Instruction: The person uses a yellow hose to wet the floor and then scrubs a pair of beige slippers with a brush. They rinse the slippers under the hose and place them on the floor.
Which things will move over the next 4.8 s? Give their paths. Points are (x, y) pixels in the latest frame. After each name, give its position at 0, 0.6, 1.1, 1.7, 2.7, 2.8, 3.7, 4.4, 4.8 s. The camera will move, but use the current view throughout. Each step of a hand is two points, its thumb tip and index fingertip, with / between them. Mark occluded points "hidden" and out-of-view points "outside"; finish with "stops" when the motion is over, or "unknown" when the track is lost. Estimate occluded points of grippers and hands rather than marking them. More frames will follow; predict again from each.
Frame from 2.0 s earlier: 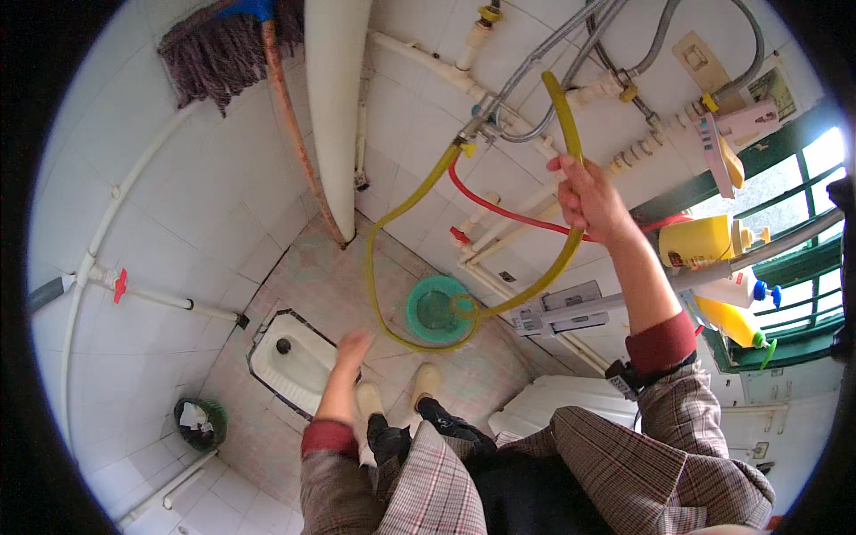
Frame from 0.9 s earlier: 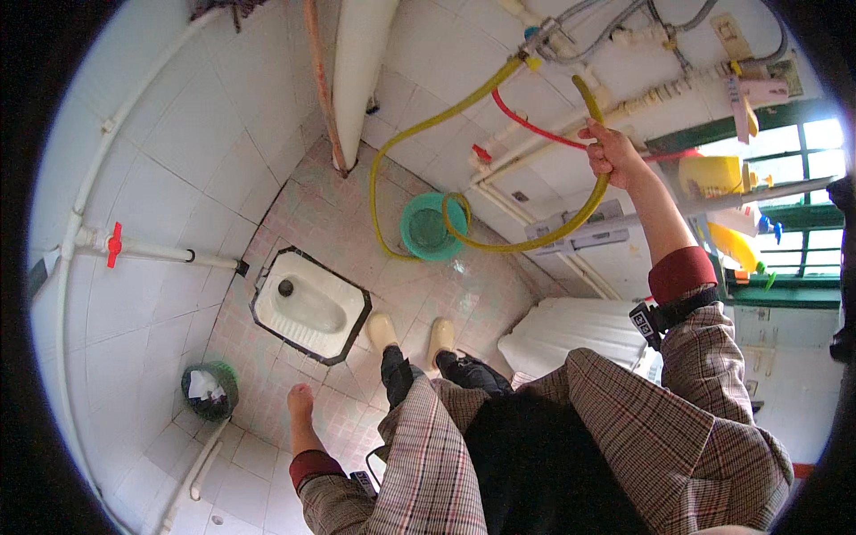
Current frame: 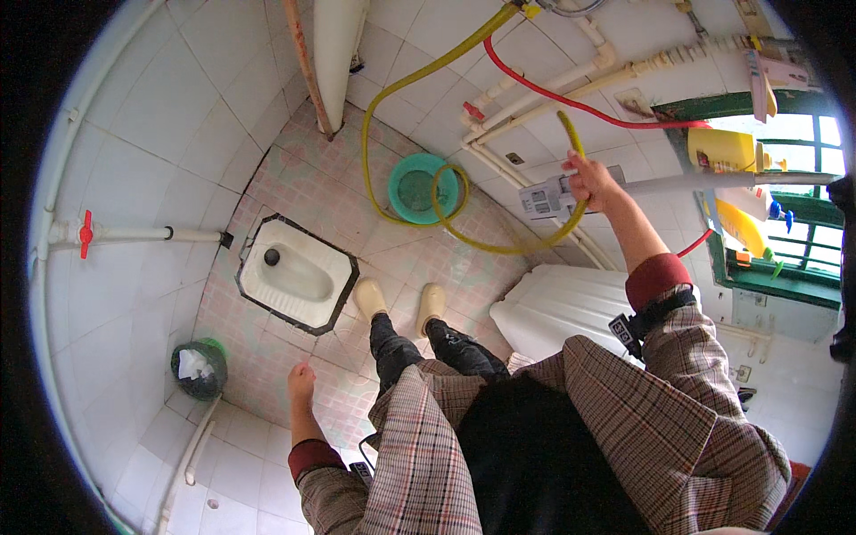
yellow hose: (502, 250) (526, 261) (526, 275) (358, 329) (377, 295) (382, 296) (364, 326) (327, 416) (335, 423)
left hand: (307, 367)/(309, 364) (489, 278)/(482, 237) (451, 308)/(440, 302) (336, 411)/(331, 412) (316, 452)/(322, 443) (315, 443)/(319, 434) (331, 456)/(334, 446) (362, 480)/(364, 474) (368, 477)/(369, 471)
right hand: (569, 148)/(564, 167) (601, 166)/(587, 179) (655, 103)/(626, 110) outside (239, 81)/(239, 101) (290, 46)/(285, 64) (201, 103)/(202, 127) (112, 336)/(128, 345) (135, 325)/(148, 338)

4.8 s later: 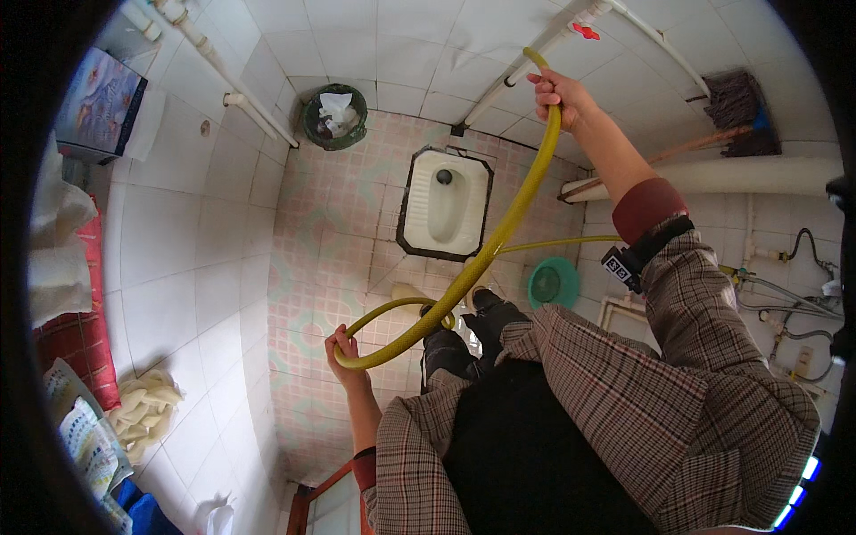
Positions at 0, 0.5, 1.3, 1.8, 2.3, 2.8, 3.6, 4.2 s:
yellow hose: (481, 262) (466, 273) (462, 287) (418, 276) (411, 270) (413, 278) (392, 257) (465, 197)
left hand: (335, 334)/(341, 333) (332, 338)/(338, 338) (364, 349)/(365, 351) (390, 363)/(383, 366) (395, 365)/(388, 367) (394, 371)/(387, 379) (356, 349)/(347, 350) (331, 202)/(338, 187)
right hand: (542, 67)/(533, 77) (522, 66)/(515, 77) (478, 15)/(468, 29) outside outside (221, 44)/(226, 61) outside/(336, 0) (586, 93)/(566, 90)

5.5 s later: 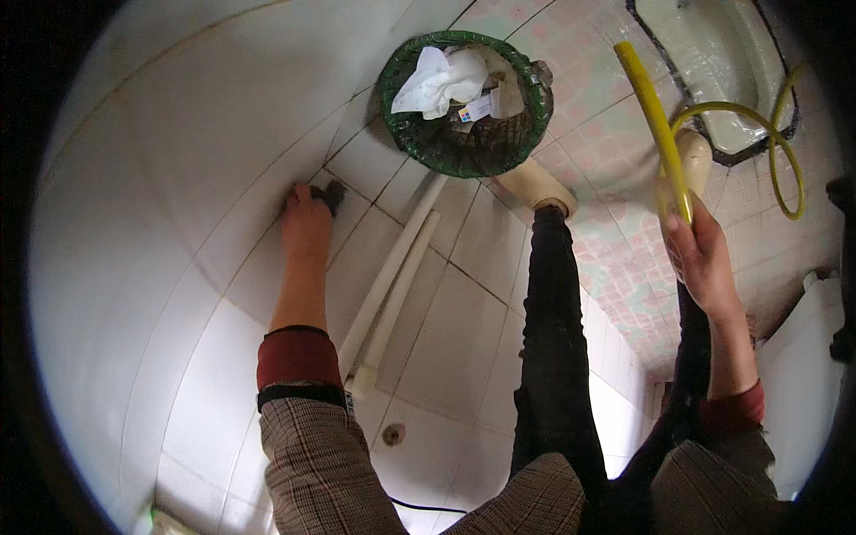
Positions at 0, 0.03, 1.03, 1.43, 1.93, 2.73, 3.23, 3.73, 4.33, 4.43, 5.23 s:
yellow hose: (669, 154) (664, 152) (656, 152) (670, 164) (679, 160) (689, 153) (674, 160) (699, 385) outside (542, 532) (636, 441)
gray steel wool scrubber: (328, 197) (331, 186) (340, 167) hidden hidden hidden (263, 256) (293, 319) (177, 395) (215, 350) (202, 348)
left hand: (310, 217)/(306, 208) (318, 210)/(313, 205) (327, 187)/(320, 180) (378, 140)/(373, 135) (384, 142)/(378, 138) (391, 180)/(385, 169) (260, 291)/(246, 264) (279, 346)/(287, 321) (175, 427)/(176, 420) (219, 373)/(219, 373) (225, 384)/(216, 370)
right hand: (680, 213)/(671, 183) (671, 215)/(662, 185) (657, 226)/(659, 212) (649, 245)/(658, 233) (666, 246)/(671, 229) (685, 217)/(689, 209) (684, 216)/(670, 197) (479, 517)/(458, 471) outside/(368, 520) outside/(374, 512) outside/(414, 518)

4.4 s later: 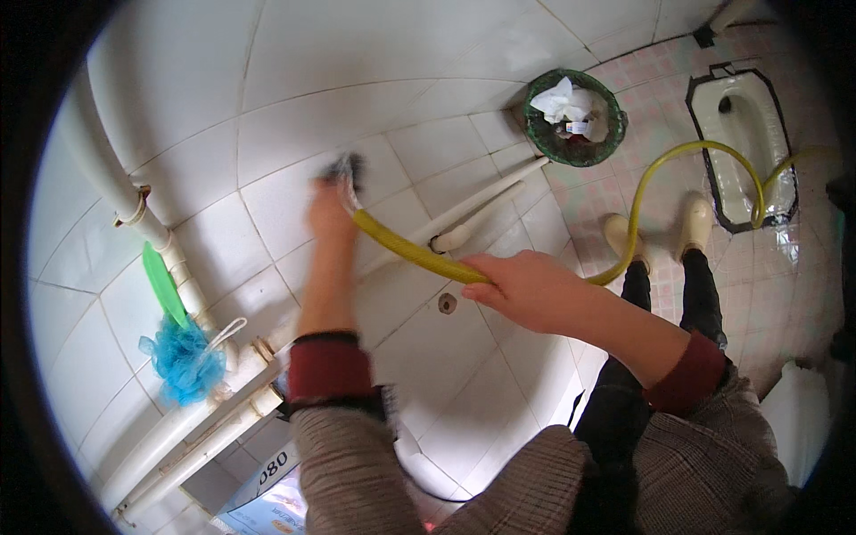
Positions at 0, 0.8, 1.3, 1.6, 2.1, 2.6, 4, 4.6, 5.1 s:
yellow hose: (631, 234) (662, 215) (666, 216) (651, 205) (665, 191) (387, 196) hidden hidden hidden
gray steel wool scrubber: (342, 171) (336, 159) (387, 204) (255, 260) (298, 200) (283, 76) hidden outside hidden
left hand: (345, 181)/(333, 189) (340, 193)/(336, 183) (372, 223)/(370, 215) (246, 294)/(239, 264) (305, 220)/(297, 215) (295, 79)/(255, 96) unknown
right hand: (468, 293)/(478, 282) (499, 310)/(507, 299) (514, 308)/(521, 304) (449, 353)/(460, 339) (461, 341)/(471, 317) (481, 268)/(480, 214) unknown

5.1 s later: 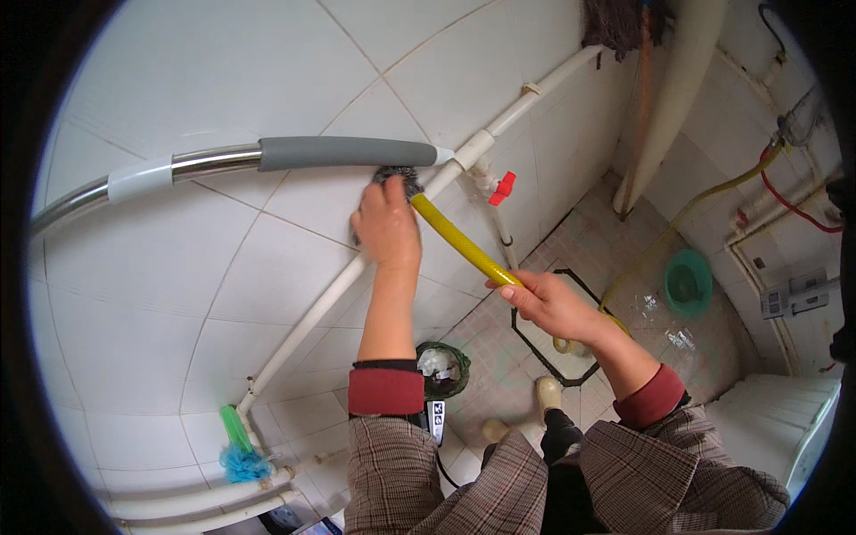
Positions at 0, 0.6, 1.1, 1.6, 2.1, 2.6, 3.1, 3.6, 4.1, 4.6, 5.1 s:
yellow hose: (468, 249) (527, 189) (584, 203) (583, 182) (451, 307) (449, 309) (376, 323) (303, 424) (355, 467) (376, 507) (409, 504)
gray steel wool scrubber: (393, 179) (387, 60) (508, 84) (397, 337) (245, 442) (214, 368) (223, 357) hidden hidden hidden hidden
left hand: (398, 205)/(396, 183) (369, 88)/(374, 66) (499, 103)/(495, 98) (388, 353)/(385, 340) (235, 448)/(225, 439) (217, 377)/(206, 370) (235, 375)/(221, 360) (246, 390)/(226, 373) (326, 424)/(339, 421) (362, 494)/(367, 490) outside
right hand: (502, 290)/(500, 293) (557, 233)/(552, 248) (610, 255)/(600, 264) (600, 219)/(595, 232) (463, 327)/(472, 327) (466, 338)/(471, 339) (390, 353)/(418, 353) (320, 437)/(348, 427) (368, 472)/(387, 463) (389, 511)/(404, 498) (426, 512)/(438, 496)

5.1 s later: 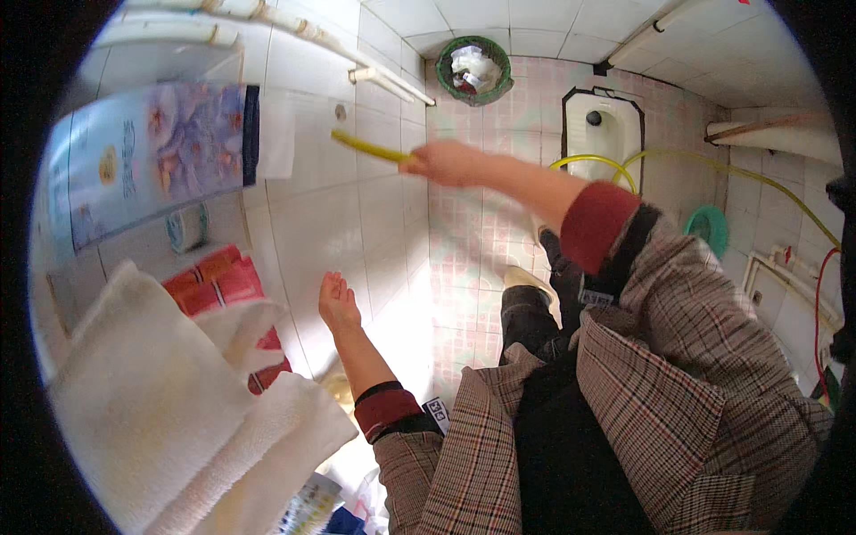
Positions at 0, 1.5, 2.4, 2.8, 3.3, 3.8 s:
yellow hose: (381, 152) (495, 329) (445, 471) (450, 452) (408, 474) (391, 494)
left hand: (324, 277)/(329, 272) (520, 484)/(518, 482) (496, 504)/(484, 508) (503, 502)/(492, 505) (531, 492)/(527, 489) (523, 514)/(523, 515)
right hand: (397, 171)/(417, 167) (411, 339)/(428, 323) (380, 479)/(388, 463) (398, 459)/(408, 446) (365, 492)/(367, 480) (343, 523)/(345, 512)

